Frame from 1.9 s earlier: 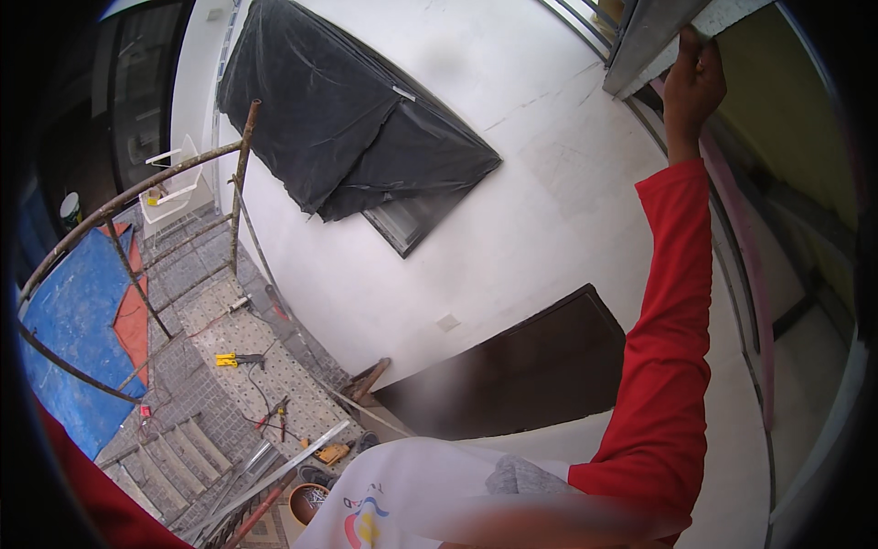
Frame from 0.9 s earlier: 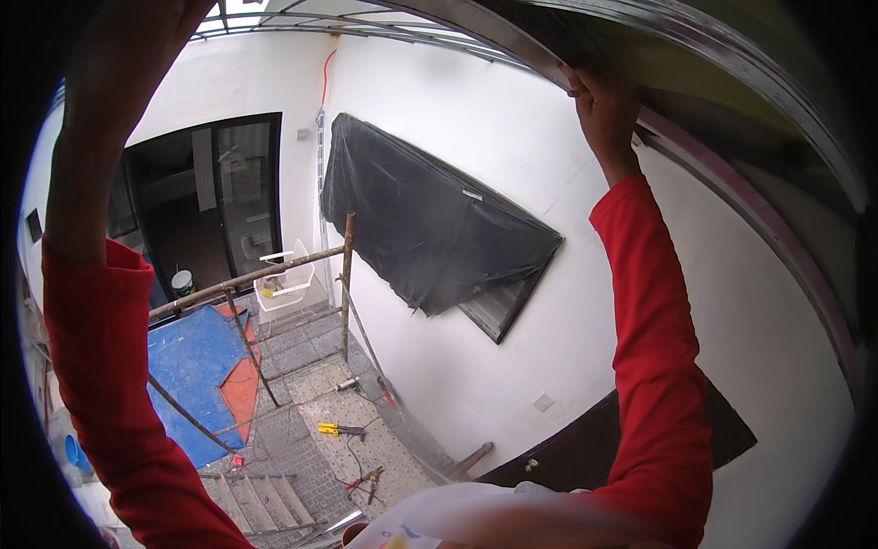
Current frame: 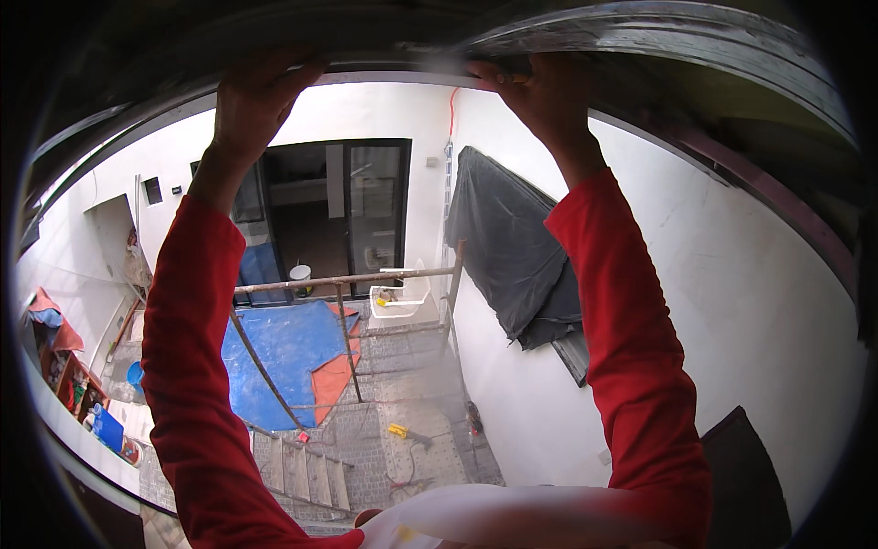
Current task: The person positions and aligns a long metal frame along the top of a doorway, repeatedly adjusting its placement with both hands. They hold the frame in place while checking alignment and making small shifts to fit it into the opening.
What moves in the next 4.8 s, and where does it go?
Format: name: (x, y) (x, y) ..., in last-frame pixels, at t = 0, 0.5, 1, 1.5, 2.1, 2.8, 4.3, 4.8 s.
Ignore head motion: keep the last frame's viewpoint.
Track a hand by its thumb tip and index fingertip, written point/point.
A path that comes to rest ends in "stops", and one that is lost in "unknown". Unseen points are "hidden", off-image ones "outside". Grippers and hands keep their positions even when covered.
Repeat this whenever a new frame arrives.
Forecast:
long metal frame strip: (384, 66) (371, 69) (436, 79) (438, 75) (445, 74) (425, 61) (504, 80) (477, 70)
pencil: hidden hidden hidden hidden hidden (622, 202) (663, 177) (656, 169)
left hand: (304, 71)/(324, 62) (311, 73)/(327, 63) (295, 71)/(320, 56) (286, 73)/(313, 60) (280, 73)/(301, 58) (287, 60)/(294, 43) (228, 79)/(262, 46) (242, 68)/(264, 43)
right hand: (473, 73)/(500, 49) (450, 67)/(494, 64) (701, 157)/(711, 163) (707, 149)/(705, 161) (662, 146)/(665, 139) (623, 199)/(631, 180) (665, 151)/(668, 152) (658, 142)/(660, 146)

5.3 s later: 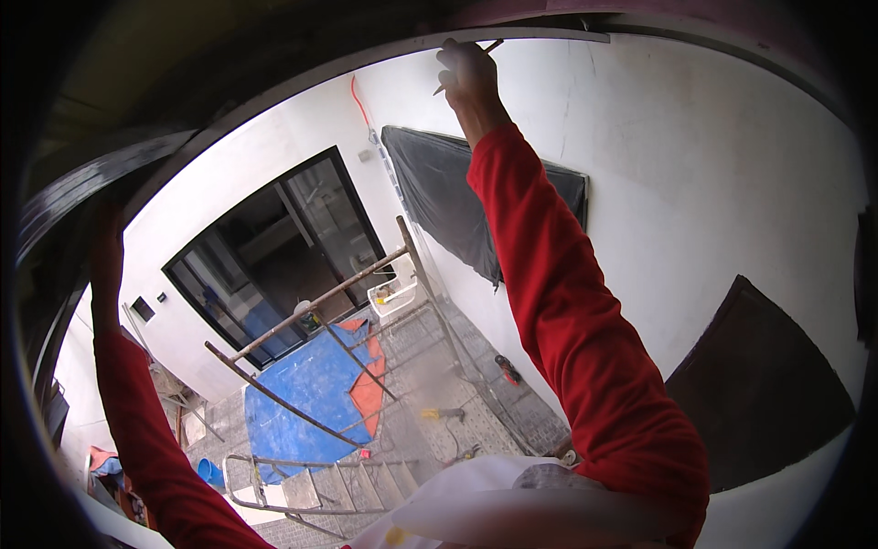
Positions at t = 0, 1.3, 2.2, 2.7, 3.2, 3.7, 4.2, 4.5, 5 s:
pencil: (468, 67) (483, 432) (458, 70) (450, 82) (455, 75) (453, 69) (454, 66) (465, 74) (462, 67)
left hand: (114, 224)/(113, 201) (105, 227)/(104, 208) (111, 225)/(111, 204) (119, 227)/(107, 212) (128, 227)/(115, 204) (117, 233)/(114, 211) (122, 227)/(118, 220) (123, 217)/(121, 217) (126, 244)/(115, 216)
right hand: (446, 43)/(452, 49) (472, 423)/(470, 429) (442, 42)/(438, 43) (442, 54)/(441, 48) (440, 39)/(438, 48) (441, 36)/(436, 46) (439, 27)/(431, 40) (458, 31)/(446, 48) (443, 50)/(437, 53)

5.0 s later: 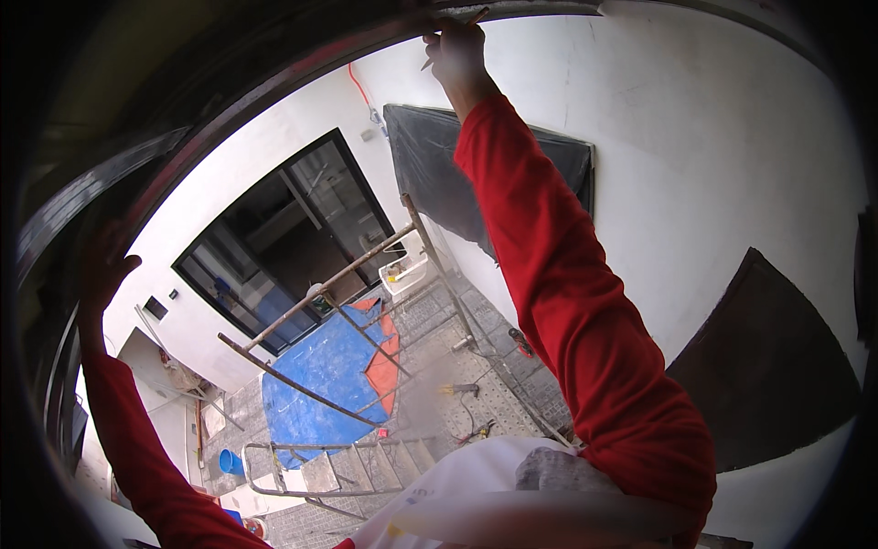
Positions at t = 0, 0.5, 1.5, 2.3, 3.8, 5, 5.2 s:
long metal frame strip: (222, 121) (216, 118) (212, 120) (128, 209) (183, 151) (133, 215) hidden
pencil: (454, 40) (445, 36) (433, 42) (499, 425) (389, 58) (432, 184) (483, 372)
left hand: (128, 249)/(115, 223) (121, 243)/(114, 223) (111, 245)/(105, 233) (115, 239)/(101, 225) (123, 239)/(121, 217) (133, 225)/(126, 206) (131, 222)/(123, 209)
right hand: (433, 23)/(427, 27) (427, 10)/(429, 13) (410, 0)/(419, 11) (487, 415)/(485, 424) (359, 30)/(359, 37) (403, 184)/(402, 189) (472, 371)/(477, 375)

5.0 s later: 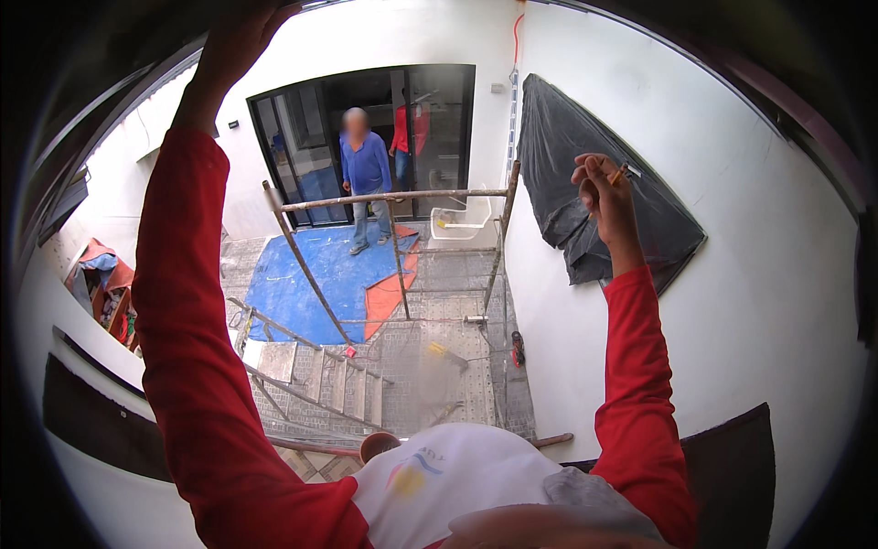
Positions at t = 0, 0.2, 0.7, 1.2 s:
pencil: (610, 185) (512, 363) (555, 432) hidden
right hand: (590, 167)/(579, 169) (504, 356)/(504, 362) (548, 429)/(544, 434) (528, 464)/(525, 468)

